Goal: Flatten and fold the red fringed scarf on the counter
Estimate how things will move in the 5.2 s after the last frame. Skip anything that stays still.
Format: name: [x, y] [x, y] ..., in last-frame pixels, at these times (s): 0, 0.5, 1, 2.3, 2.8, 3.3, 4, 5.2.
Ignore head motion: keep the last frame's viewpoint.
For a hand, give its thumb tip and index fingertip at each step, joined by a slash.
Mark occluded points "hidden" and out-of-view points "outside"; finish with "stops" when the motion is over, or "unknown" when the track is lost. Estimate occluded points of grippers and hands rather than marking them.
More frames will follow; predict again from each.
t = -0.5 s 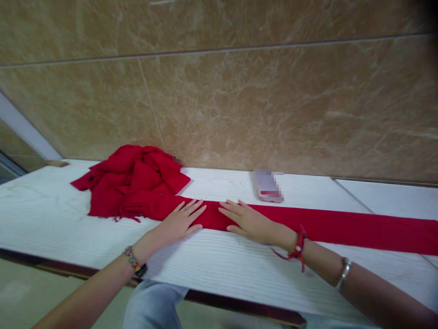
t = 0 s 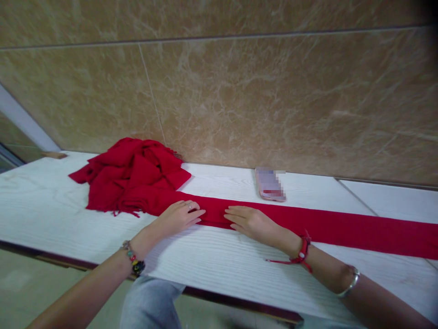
long folded red fringed scarf: [264, 214] [263, 213] [265, 214] [246, 215] [247, 216] [248, 217] [247, 216] [258, 216]
left hand: [199, 219]/[204, 213] [191, 214]/[200, 212] [192, 215]/[200, 214] [211, 219]/[217, 202] [216, 217]/[220, 201] [207, 216]/[210, 201] [217, 217]/[220, 201] [256, 221]/[258, 206]
right hand: [231, 225]/[223, 217] [233, 224]/[228, 222] [234, 224]/[231, 224] [237, 227]/[233, 205] [286, 222]/[278, 204] [257, 227]/[249, 208] [242, 227]/[235, 207] [343, 226]/[332, 210]

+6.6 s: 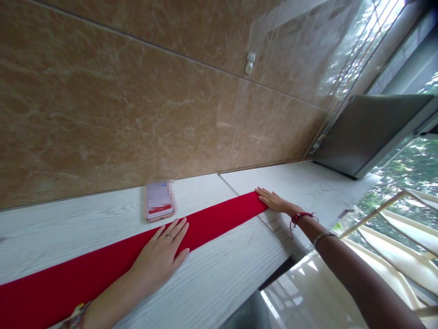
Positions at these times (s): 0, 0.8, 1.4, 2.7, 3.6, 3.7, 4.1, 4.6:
long folded red fringed scarf: [144, 249] [120, 275] [103, 280] [97, 290] [92, 292] [97, 288] [103, 284] [99, 288]
left hand: [188, 249]/[190, 226] [48, 326]/[65, 278] outside unknown
right hand: [260, 199]/[253, 193] [171, 265]/[159, 245] outside outside outside outside outside outside

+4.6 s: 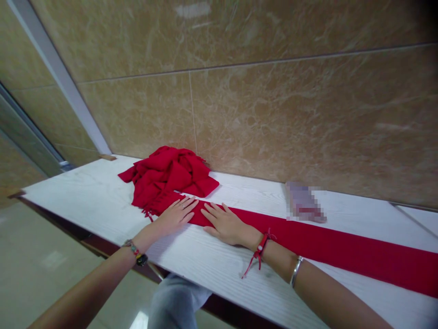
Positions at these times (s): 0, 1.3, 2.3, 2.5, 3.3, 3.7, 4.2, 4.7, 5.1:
long folded red fringed scarf: [274, 232] [282, 228] [301, 227] [303, 227] [305, 228] [304, 229] [302, 229] [302, 229] [306, 229]
left hand: [194, 214]/[200, 204] [247, 219]/[250, 206] [366, 257]/[369, 248] [364, 254]/[368, 253] [394, 258]/[400, 262] [385, 259]/[393, 266] [381, 260]/[393, 265] [382, 260]/[395, 263] [382, 257]/[398, 260]
right hand: [205, 228]/[202, 210] [403, 260]/[384, 246] outside/[437, 252] outside outside outside outside outside outside

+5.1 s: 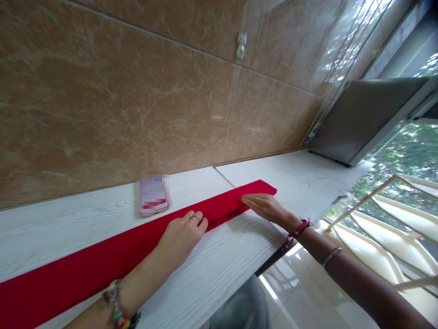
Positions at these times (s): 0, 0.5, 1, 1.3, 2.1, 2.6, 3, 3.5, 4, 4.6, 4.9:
long folded red fringed scarf: [139, 246] [140, 246] [139, 247] [138, 246] [137, 247] [136, 248] [140, 247] [141, 241] [140, 241] [121, 258] [113, 264]
left hand: [195, 229]/[205, 222] [191, 232]/[203, 228] [194, 236]/[205, 236] [194, 238]/[205, 237] [196, 231]/[204, 229] [198, 235]/[203, 236] [205, 245]/[215, 226] [205, 244]/[216, 226] [204, 244]/[216, 226] [148, 268]/[158, 231] [113, 289]/[129, 253]
right hand: [248, 207]/[241, 205] [249, 209]/[242, 208] [252, 212]/[246, 211] [252, 212]/[246, 211] [243, 215]/[236, 213] [247, 216]/[241, 215] [238, 213]/[228, 202] [260, 207]/[253, 195] [246, 197]/[241, 185] [225, 201]/[218, 188] [141, 259]/[133, 236]

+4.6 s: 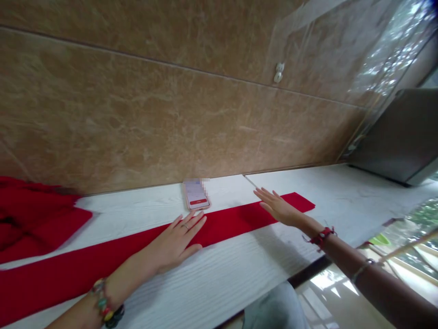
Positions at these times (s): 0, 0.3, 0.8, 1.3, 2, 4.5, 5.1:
long folded red fringed scarf: [179, 236] [176, 239] [173, 242] [164, 247] [158, 250] [188, 201] [178, 206]
left hand: [204, 245]/[207, 219] [178, 256]/[185, 233] [144, 273]/[156, 245] [84, 285]/[99, 255] outside [176, 218]/[180, 206] [168, 223]/[173, 211]
right hand: [259, 204]/[252, 192] [196, 238]/[188, 221] [182, 249]/[175, 225] [158, 253]/[156, 228] [117, 274]/[116, 248] [270, 174]/[270, 173] [198, 238]/[210, 240]

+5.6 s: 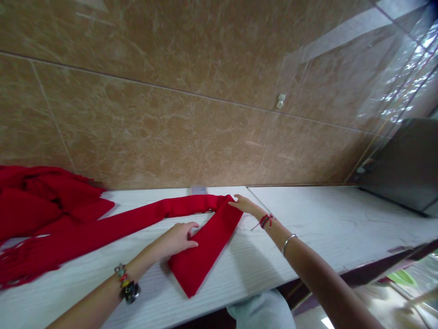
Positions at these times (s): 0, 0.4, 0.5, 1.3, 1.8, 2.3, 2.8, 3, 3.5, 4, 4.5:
long folded red fringed scarf: [188, 205] [190, 205] [190, 205] [186, 212] [178, 214] [180, 214] [188, 211] [192, 210] [193, 209] [189, 211] [192, 211]
left hand: [198, 244]/[201, 228] [208, 226]/[209, 214] [201, 224]/[199, 209] unknown
right hand: [231, 200]/[233, 196] [238, 198]/[235, 198] [237, 197]/[236, 193] [209, 219]/[205, 203] [210, 223]/[203, 211] [213, 216]/[207, 203] [234, 200]/[234, 193] [235, 200]/[235, 192] [228, 208]/[228, 195] [237, 196]/[238, 189] [241, 198]/[240, 198]

